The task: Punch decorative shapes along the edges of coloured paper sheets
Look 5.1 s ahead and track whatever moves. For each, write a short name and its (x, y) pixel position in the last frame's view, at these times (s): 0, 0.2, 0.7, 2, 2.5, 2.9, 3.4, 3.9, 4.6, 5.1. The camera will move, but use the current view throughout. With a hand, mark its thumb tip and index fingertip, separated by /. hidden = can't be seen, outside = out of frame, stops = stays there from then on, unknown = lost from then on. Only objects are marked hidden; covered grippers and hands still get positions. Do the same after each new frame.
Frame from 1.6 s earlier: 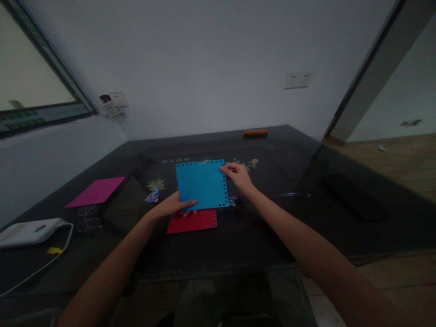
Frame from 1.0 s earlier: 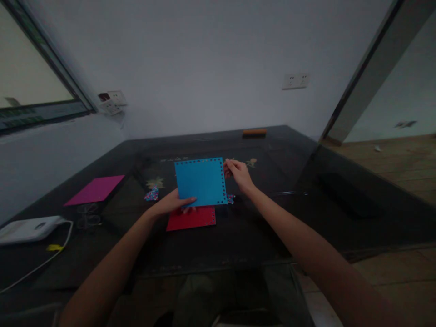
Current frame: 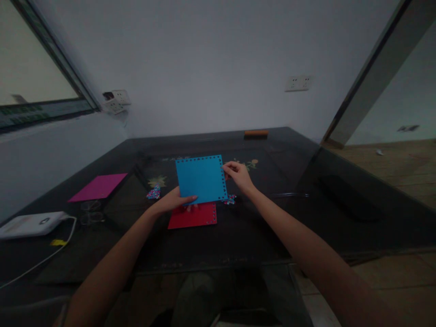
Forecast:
blue paper sheet with punched edges: (202, 179) (202, 179) (199, 177) (155, 154) (161, 156) (188, 156) (209, 162) (206, 160) (211, 163) (210, 163)
small red craft punch: hidden hidden hidden (204, 168) (205, 163) (238, 177) (239, 184) stops
left hand: (198, 198)/(195, 203) (198, 199)/(196, 204) (197, 197)/(192, 204) (173, 172)/(172, 171) (177, 173)/(174, 172) (200, 176)/(199, 183) (219, 185)/(216, 190) (216, 183)/(214, 190) (220, 187)/(217, 193) (220, 187)/(218, 194)
right hand: (222, 167)/(223, 171) (222, 167)/(224, 171) (223, 165)/(223, 168) (198, 171)/(204, 165) (199, 166)/(203, 167) (237, 178)/(238, 175) (239, 185)/(238, 177) (238, 186)/(238, 179) stops

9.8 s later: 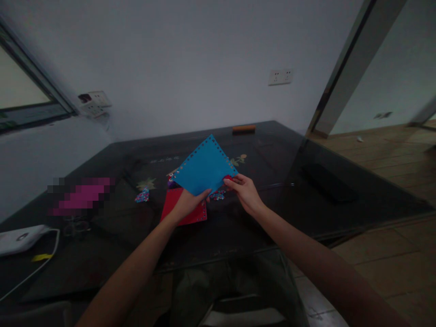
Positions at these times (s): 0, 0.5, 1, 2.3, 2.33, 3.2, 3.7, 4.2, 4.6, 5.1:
blue paper sheet with punched edges: (206, 168) (207, 168) (207, 168) (204, 172) (204, 172) (203, 169) (197, 166) stops
left hand: (211, 190)/(207, 194) (212, 190)/(207, 197) (212, 190)/(207, 197) (211, 189)/(209, 183) (211, 189)/(209, 183) (209, 187)/(206, 183) (205, 183)/(203, 182) (205, 183)/(202, 180) stops
right hand: (224, 180)/(227, 178) (224, 181)/(227, 178) (224, 180)/(226, 178) (221, 180)/(224, 179) (221, 180)/(224, 179) (219, 181)/(221, 180) (224, 175)/(219, 183) (222, 175)/(219, 185) (219, 180)/(217, 189) (220, 185)/(220, 178)

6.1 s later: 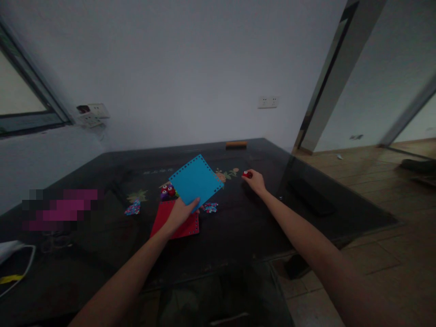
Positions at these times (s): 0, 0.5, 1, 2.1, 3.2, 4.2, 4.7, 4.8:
blue paper sheet with punched edges: (196, 183) (199, 184) (206, 185) (244, 186) (253, 203) (252, 203) stops
left hand: (201, 199)/(198, 199) (203, 201)/(200, 199) (204, 202)/(201, 203) (224, 224)/(228, 225) (242, 227)/(247, 217) (242, 223)/(248, 215) (180, 198)/(185, 195) (171, 200)/(177, 197)
right hand: (242, 177)/(244, 175) (241, 181)/(243, 176) (234, 171)/(230, 176) (254, 184)/(256, 182) (263, 198)/(261, 191) (263, 197)/(261, 189) (252, 191)/(249, 185) (239, 192)/(235, 186)

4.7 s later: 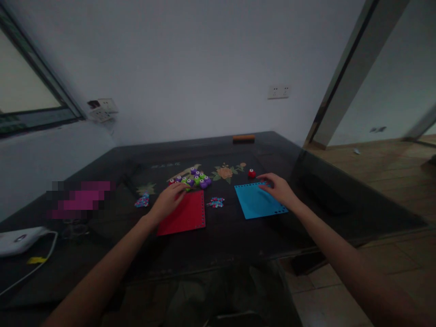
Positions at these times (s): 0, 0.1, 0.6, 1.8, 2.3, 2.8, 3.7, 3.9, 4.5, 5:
red paper sheet with punched edges: (183, 212) (183, 212) (183, 212) (181, 209) (181, 206) (182, 194) (209, 181) (211, 181) (216, 185) (221, 178)
left hand: (186, 192)/(192, 189) (178, 193)/(184, 191) (182, 205)/(182, 193) (172, 189)/(171, 189) (170, 188)/(171, 188) (174, 189)/(174, 188) (198, 188)/(197, 200) (199, 188)/(198, 200) (204, 190)/(203, 205) (166, 182)/(166, 180)
right hand: (260, 186)/(256, 179) (246, 187)/(242, 180) (198, 198)/(199, 191) (200, 189)/(202, 192) (200, 186)/(202, 189) (204, 177)/(206, 179) (233, 184)/(234, 186) (232, 185)/(233, 188) (229, 190)/(230, 190) (233, 184)/(234, 185)

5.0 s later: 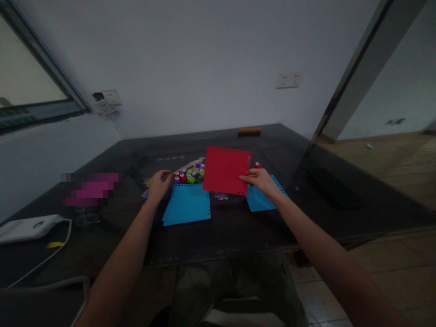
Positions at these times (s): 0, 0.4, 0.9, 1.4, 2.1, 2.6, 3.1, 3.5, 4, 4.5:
red paper sheet with punched edges: (227, 171) (227, 171) (226, 171) (228, 168) (229, 149) (229, 151) (224, 152) (221, 156) stops
small red craft punch: (183, 178) (183, 178) (182, 178) (176, 169) (206, 177) (218, 184) (221, 187) (220, 186) stops
left hand: (171, 175)/(172, 173) (182, 177)/(179, 172) (185, 181)/(181, 176) (182, 172)/(177, 167) (206, 173)/(206, 172) (223, 185)/(222, 180) (225, 187)/(220, 181) (224, 184)/(223, 184) (222, 183)/(223, 182) (222, 182)/(222, 180)
right hand: (239, 177)/(240, 178) (239, 178)/(238, 178) (238, 178)/(239, 178) (240, 176)/(241, 177) (240, 161)/(241, 163) (239, 162)/(238, 163) (236, 164)/(235, 164) (233, 167)/(232, 167) (227, 173)/(229, 170) (226, 175)/(228, 171)

